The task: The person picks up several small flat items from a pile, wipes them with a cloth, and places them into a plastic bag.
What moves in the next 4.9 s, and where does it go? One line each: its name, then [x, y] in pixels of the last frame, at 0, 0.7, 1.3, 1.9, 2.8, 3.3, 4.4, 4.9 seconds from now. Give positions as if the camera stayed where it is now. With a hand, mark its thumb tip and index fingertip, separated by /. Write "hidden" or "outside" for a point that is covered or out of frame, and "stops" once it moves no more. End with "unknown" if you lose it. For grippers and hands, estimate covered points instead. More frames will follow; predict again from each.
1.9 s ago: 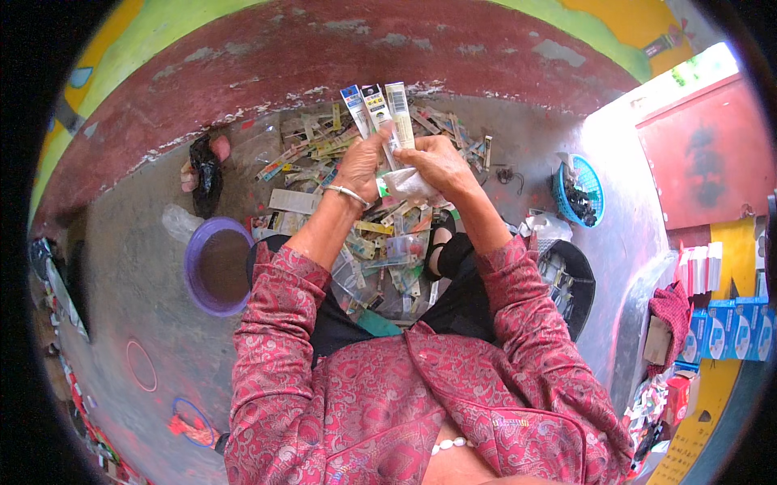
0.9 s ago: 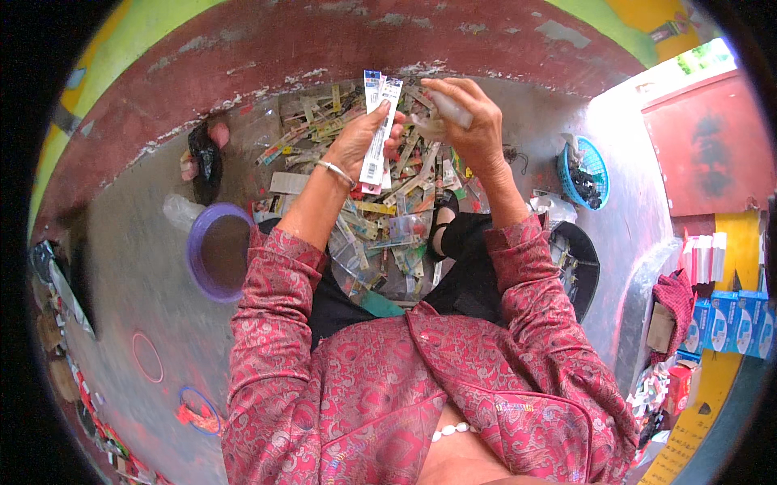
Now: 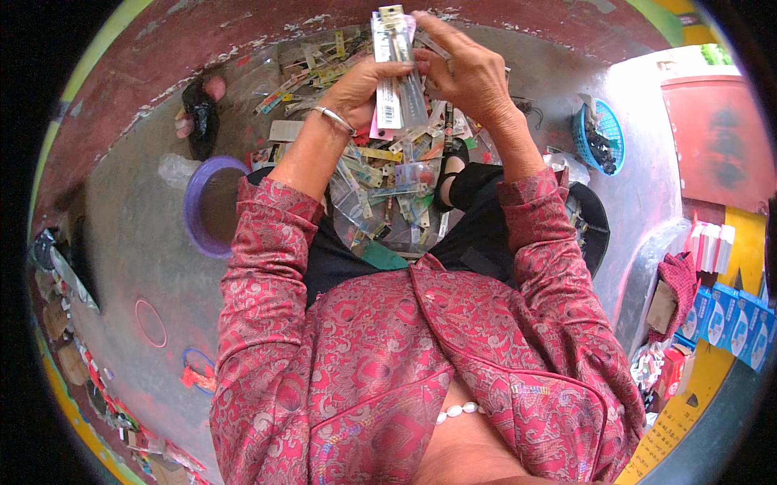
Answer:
bunch of flat pen refill packets: [396, 70] [347, 63] [408, 80] [406, 73] [412, 74] [415, 75] [414, 71] [407, 68]
white cloth: [446, 67] [378, 84] [404, 40] [447, 32] [445, 92] [456, 77] [496, 44] [452, 92]
left hand: [407, 64]/[419, 57] [338, 35]/[357, 40] [424, 99]/[436, 94] [418, 88]/[433, 82] [436, 94]/[437, 84] [417, 91]/[430, 76] [423, 95]/[434, 73] [407, 74]/[424, 82]
right hand: [427, 52]/[422, 19] [387, 110]/[389, 97] [424, 36]/[425, 31] [465, 26]/[466, 24] [427, 47]/[427, 54] [444, 34]/[439, 40] [512, 17]/[503, 23] [426, 48]/[419, 55]

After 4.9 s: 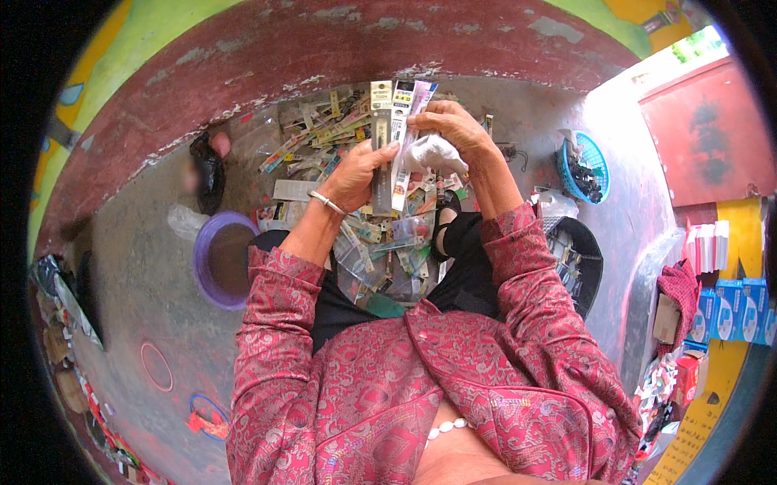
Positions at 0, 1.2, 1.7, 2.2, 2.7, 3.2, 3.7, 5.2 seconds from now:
bunch of flat pen refill packets: [396, 136] [394, 127] [407, 137] [402, 142] [384, 144] [365, 121] [362, 115] [407, 145]
white cloth: [436, 154] [442, 147] [459, 90] [460, 135] [496, 98] hidden hidden [447, 93]
left hand: [396, 142]/[411, 147] [402, 147]/[407, 138] [408, 165]/[418, 154] [411, 164]/[417, 156] [398, 153]/[404, 147] [374, 136]/[392, 127] [366, 129]/[386, 114] [410, 176]/[419, 158]
right hand: [410, 115]/[406, 122] [423, 100]/[422, 105] [475, 62]/[483, 61] [439, 98]/[441, 93] [508, 68]/[506, 71] [391, 168]/[381, 154] [387, 177]/[382, 169] [471, 65]/[474, 69]

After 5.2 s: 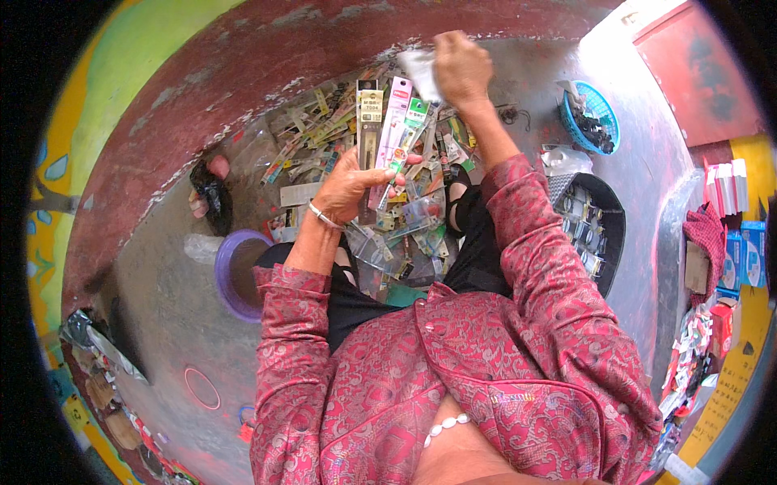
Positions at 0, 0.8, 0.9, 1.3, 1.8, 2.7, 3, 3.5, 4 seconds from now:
bunch of flat pen refill packets: [387, 137] [368, 134] [364, 130] [366, 132] [389, 155] [366, 115] [362, 121] [377, 124] [372, 134]
white cloth: [420, 72] [404, 132] [396, 137] [403, 122] [358, 122] [406, 132] [409, 128] [433, 74] [429, 126]
left hand: [396, 170]/[404, 146] [391, 166]/[395, 146] [393, 166]/[397, 146] [388, 155]/[391, 143] [399, 172]/[405, 156] [381, 146]/[389, 134] [375, 147]/[384, 137] [386, 155]/[396, 141] [373, 168]/[394, 165]
right hand: [437, 37]/[443, 41] [382, 89]/[390, 85] [375, 103]/[383, 92] [396, 86]/[399, 88] [364, 95]/[355, 85] [382, 102]/[384, 102] [391, 80]/[394, 92] [430, 39]/[437, 38] [366, 127]/[340, 127]

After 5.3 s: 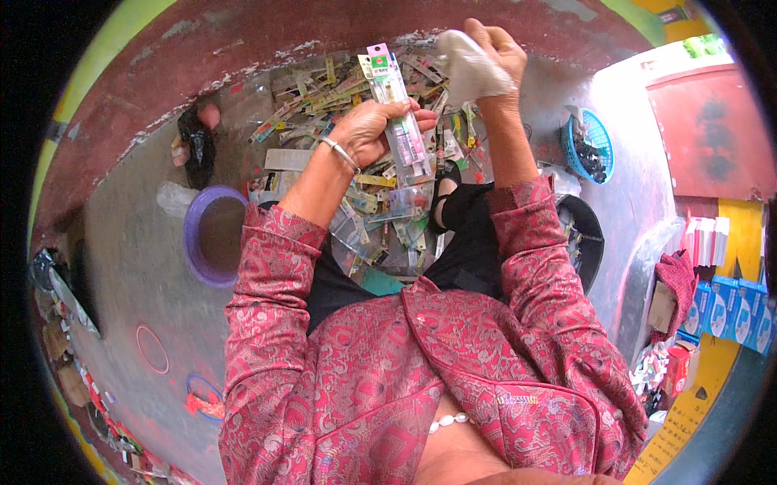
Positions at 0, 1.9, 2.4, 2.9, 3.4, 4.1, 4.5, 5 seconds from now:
bunch of flat pen refill packets: [397, 113] [340, 79] [350, 77] [339, 83] [341, 84] [345, 79] [357, 69] [350, 74]
white cloth: [472, 70] [413, 148] [428, 137] [361, 72] [437, 93] [417, 129] [420, 113] [417, 127]
left hand: [408, 100]/[417, 105] [330, 50]/[342, 48] [348, 55]/[372, 42] [357, 70]/[370, 67] [324, 53]/[350, 47] [347, 81]/[367, 38] [350, 77]/[363, 47] [356, 75]/[355, 52]
right hand: [468, 24]/[465, 37] [402, 83]/[400, 101] [413, 78]/[411, 109] [365, 87]/[372, 72] [438, 60]/[428, 71] [401, 98]/[399, 107] [419, 80]/[416, 89] [418, 82]/[414, 97]

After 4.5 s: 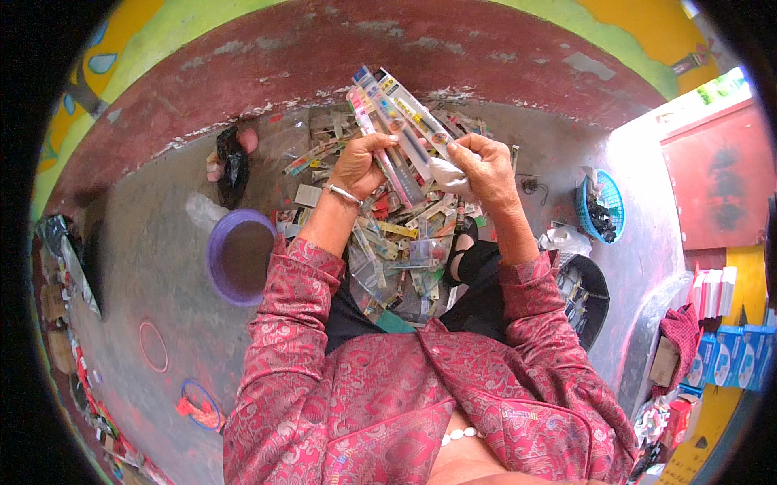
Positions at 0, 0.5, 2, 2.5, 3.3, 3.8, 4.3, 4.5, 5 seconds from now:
bunch of flat pen refill packets: [399, 131] [392, 134] [362, 133] [380, 137] [363, 131] [386, 139] [363, 132] [378, 142] [407, 139]
white cloth: [449, 177] [446, 190] [470, 147] [436, 187] [411, 185] [445, 140] [467, 169] [437, 210] [433, 220]
left hand: [393, 138]/[405, 109] [397, 135]/[397, 112] [346, 107]/[360, 107] [367, 108]/[386, 110] [371, 122]/[378, 93] [395, 120]/[414, 97] [348, 94]/[375, 77] [376, 106]/[412, 98] [399, 127]/[432, 126]
right hand: [452, 148]/[448, 155] [450, 149]/[446, 162] [480, 141]/[473, 137] [433, 145]/[436, 158] [418, 171]/[420, 164] [455, 112]/[457, 116] [467, 137]/[458, 148] [410, 157]/[402, 175] [401, 187]/[395, 193]

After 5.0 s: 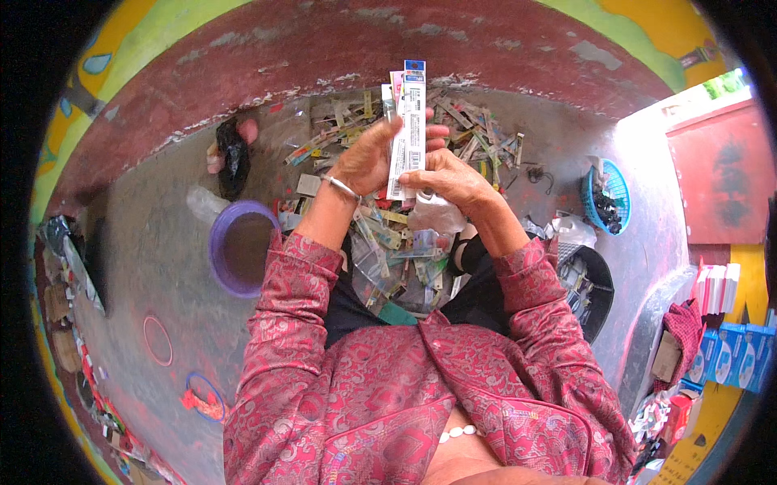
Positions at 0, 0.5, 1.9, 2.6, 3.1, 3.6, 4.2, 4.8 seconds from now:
bunch of flat pen refill packets: [408, 129] [422, 147] [444, 138] [438, 133] [427, 147] [437, 135] [443, 140] [442, 134]
white cloth: [436, 212] [425, 128] [465, 170] [515, 121] [480, 160] [478, 156] [486, 154] [485, 157]
left hand: [399, 117]/[434, 115] [438, 163]/[442, 164] [447, 185]/[443, 161] [438, 178]/[450, 155] [422, 162]/[444, 161] [438, 154]/[450, 162] [427, 140]/[455, 152] [441, 154]/[451, 155]
right hand: [402, 178]/[396, 185] [431, 128]/[440, 116] [450, 126]/[445, 134] [519, 99]/[524, 95] [440, 126]/[430, 128] [442, 128]/[447, 136] [458, 121]/[454, 122] [456, 112]/[453, 125]

